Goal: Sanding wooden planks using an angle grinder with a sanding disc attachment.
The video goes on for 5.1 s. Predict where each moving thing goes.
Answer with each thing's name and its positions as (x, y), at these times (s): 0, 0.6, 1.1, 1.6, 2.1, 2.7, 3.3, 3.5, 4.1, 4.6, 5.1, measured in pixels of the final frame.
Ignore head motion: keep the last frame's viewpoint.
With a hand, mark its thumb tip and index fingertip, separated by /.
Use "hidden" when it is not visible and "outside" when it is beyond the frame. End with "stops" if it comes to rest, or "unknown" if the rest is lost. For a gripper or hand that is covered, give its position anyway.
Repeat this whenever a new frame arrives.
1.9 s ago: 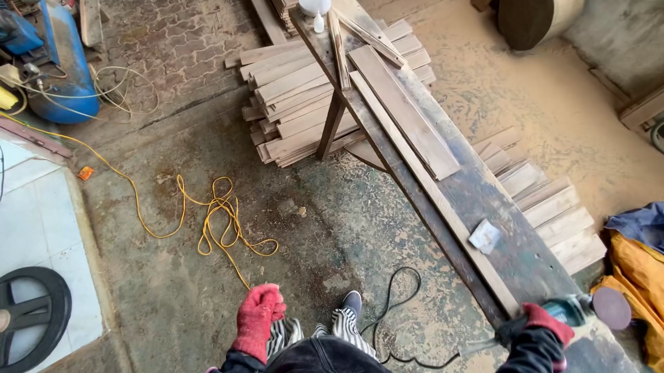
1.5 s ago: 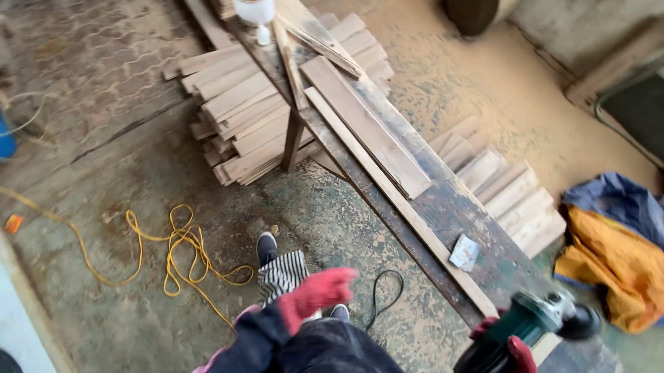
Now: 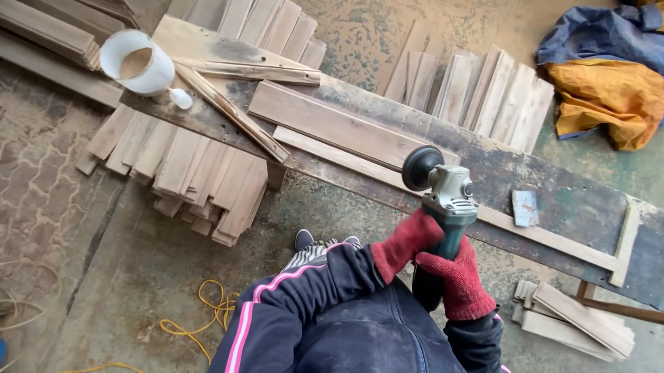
teal angle grinder with sanding disc: (446, 218) (407, 185) (374, 158) (370, 160) (354, 151) (322, 139) (305, 132) (308, 133) (364, 148) (364, 150) (306, 135)
left hand: (430, 222)/(450, 209) (427, 209)/(415, 192) (382, 182)/(376, 173) (384, 175)/(379, 174) (373, 167)/(367, 168) (337, 149)/(334, 152) (324, 142)/(320, 150) (327, 144)/(324, 150) (374, 161)/(371, 162) (375, 164)/(371, 165) (323, 142)/(321, 147)
right hand: (423, 262)/(431, 233) (379, 233)/(398, 221) (344, 192)/(364, 189) (341, 192)/(362, 186) (327, 181)/(347, 176) (297, 173)/(317, 166) (279, 161)/(299, 153) (283, 164)/(302, 156) (337, 180)/(355, 178) (338, 184)/(357, 183) (283, 170)/(305, 163)

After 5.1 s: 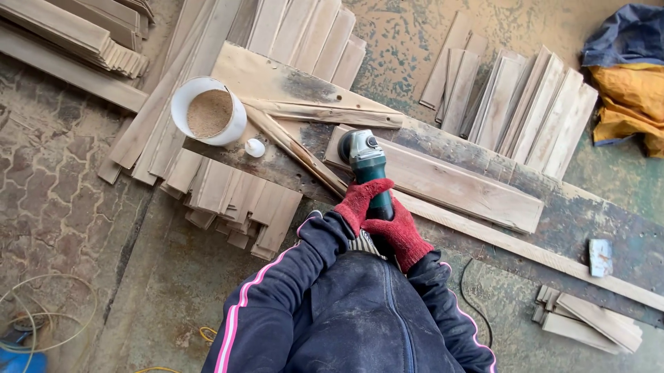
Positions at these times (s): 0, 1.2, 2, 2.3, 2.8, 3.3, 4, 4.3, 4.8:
teal angle grinder with sanding disc: (369, 172) (406, 176) (452, 195) (430, 190) (371, 175) (367, 174) (352, 176) (383, 170) (397, 177)
left hand: (389, 180)/(380, 178) (426, 187)/(413, 182) (466, 210)/(453, 203) (448, 205)/(435, 199) (390, 184)/(381, 183) (385, 181)/(377, 180) (377, 181)/(367, 180) (399, 178)/(390, 175) (418, 188)/(404, 185)
right hand: (353, 227)/(370, 209) (384, 225)/(401, 216) (424, 235)/(439, 234) (407, 235)/(423, 230) (355, 229)/(373, 212) (349, 227)/(366, 212) (336, 228)/(355, 210) (357, 221)/(378, 209) (374, 225)/(390, 216)

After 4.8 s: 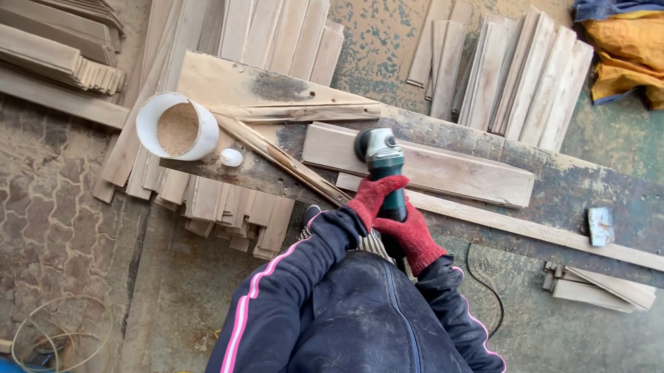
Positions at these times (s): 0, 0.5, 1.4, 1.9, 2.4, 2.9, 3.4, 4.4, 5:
teal angle grinder with sanding disc: (385, 170) (362, 172) (438, 181) (361, 162) (354, 164) (416, 180) (450, 197) (358, 174) (405, 169)
left hand: (408, 180)/(395, 177) (383, 179)/(372, 178) (455, 191)/(441, 188) (382, 167)/(373, 168) (377, 170)/(369, 170) (438, 193)/(425, 184) (469, 212)/(455, 202) (381, 185)/(372, 177) (428, 182)/(417, 177)
right hand: (363, 223)/(381, 211) (349, 226)/(366, 202) (413, 226)/(428, 225) (340, 216)/(362, 205) (333, 220)/(355, 205) (395, 230)/(412, 226) (420, 242)/(435, 242) (338, 229)/(358, 217) (381, 216)/(397, 213)

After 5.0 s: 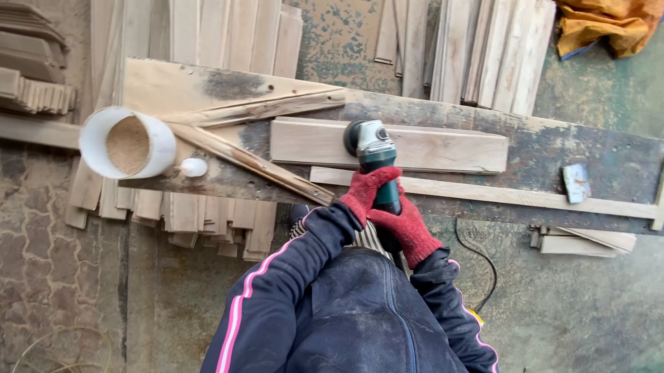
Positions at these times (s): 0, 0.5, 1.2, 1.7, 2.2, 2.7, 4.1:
teal angle grinder with sanding disc: (378, 163) (401, 159) (382, 168) (346, 173) (374, 176) (385, 169) (312, 171)
left hand: (402, 173)/(391, 169) (420, 169)/(409, 165) (402, 176)/(392, 172) (371, 179)/(366, 175) (399, 187)/(390, 181) (406, 179)/(398, 175) (336, 178)/(331, 174)
right hand: (360, 216)/(376, 209) (386, 207)/(401, 206) (363, 220)/(382, 213) (340, 228)/(358, 213) (358, 230)/(375, 220) (370, 224)/(386, 217) (296, 229)/(317, 217)

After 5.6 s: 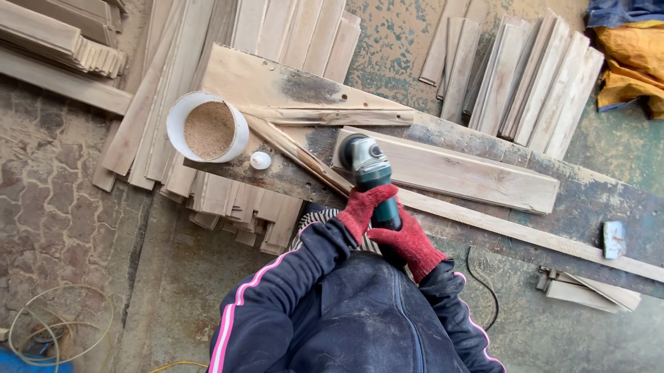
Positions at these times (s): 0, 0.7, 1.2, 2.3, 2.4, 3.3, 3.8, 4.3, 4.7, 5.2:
teal angle grinder with sanding disc: (373, 180) (363, 183) (452, 189) (466, 181) (482, 187) (455, 191) (432, 191) (479, 206) (433, 183) (389, 173)
left hand: (400, 190)/(389, 183) (392, 191)/(383, 184) (466, 203)/(453, 196) (483, 194)/(468, 187) (495, 198)/(480, 192) (471, 207)/(456, 200) (458, 205)/(440, 198) (495, 223)/(476, 212) (457, 198)/(438, 192) (411, 181)/(398, 178)
right hand: (361, 231)/(377, 218) (356, 238)/(371, 221) (419, 228)/(433, 232) (440, 224)/(449, 225) (454, 228)/(463, 229) (427, 232)/(437, 231) (417, 237)/(428, 229) (443, 242)/(454, 244) (410, 231)/(423, 224) (382, 225)/(395, 215)

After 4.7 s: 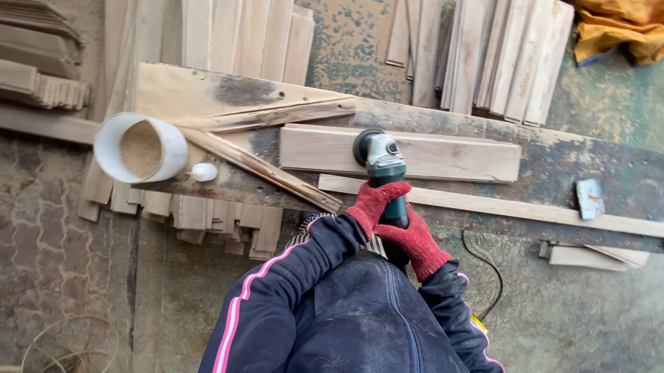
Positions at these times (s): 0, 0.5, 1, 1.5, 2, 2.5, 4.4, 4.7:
teal angle grinder with sanding disc: (387, 175) (341, 171) (441, 189) (360, 174) (323, 172) (486, 209) (565, 260) (558, 261)
wide wooden plank: (400, 153) (400, 153) (400, 153) (400, 153) (400, 153) (400, 153) (378, 166) (372, 148)
left hand: (412, 187)/(398, 183) (364, 176)/(356, 174) (457, 200)/(444, 193) (381, 182)/(371, 177) (342, 174)/(339, 176) (496, 243)/(481, 218) (358, 170)/(355, 174) (369, 162)/(363, 172)
right hand: (367, 228)/(384, 219) (335, 226)/(353, 214) (406, 233)/(422, 234) (343, 230)/(361, 220) (315, 224)/(332, 202) (450, 246)/(457, 228) (540, 286)/(530, 257) (530, 285)/(519, 258)

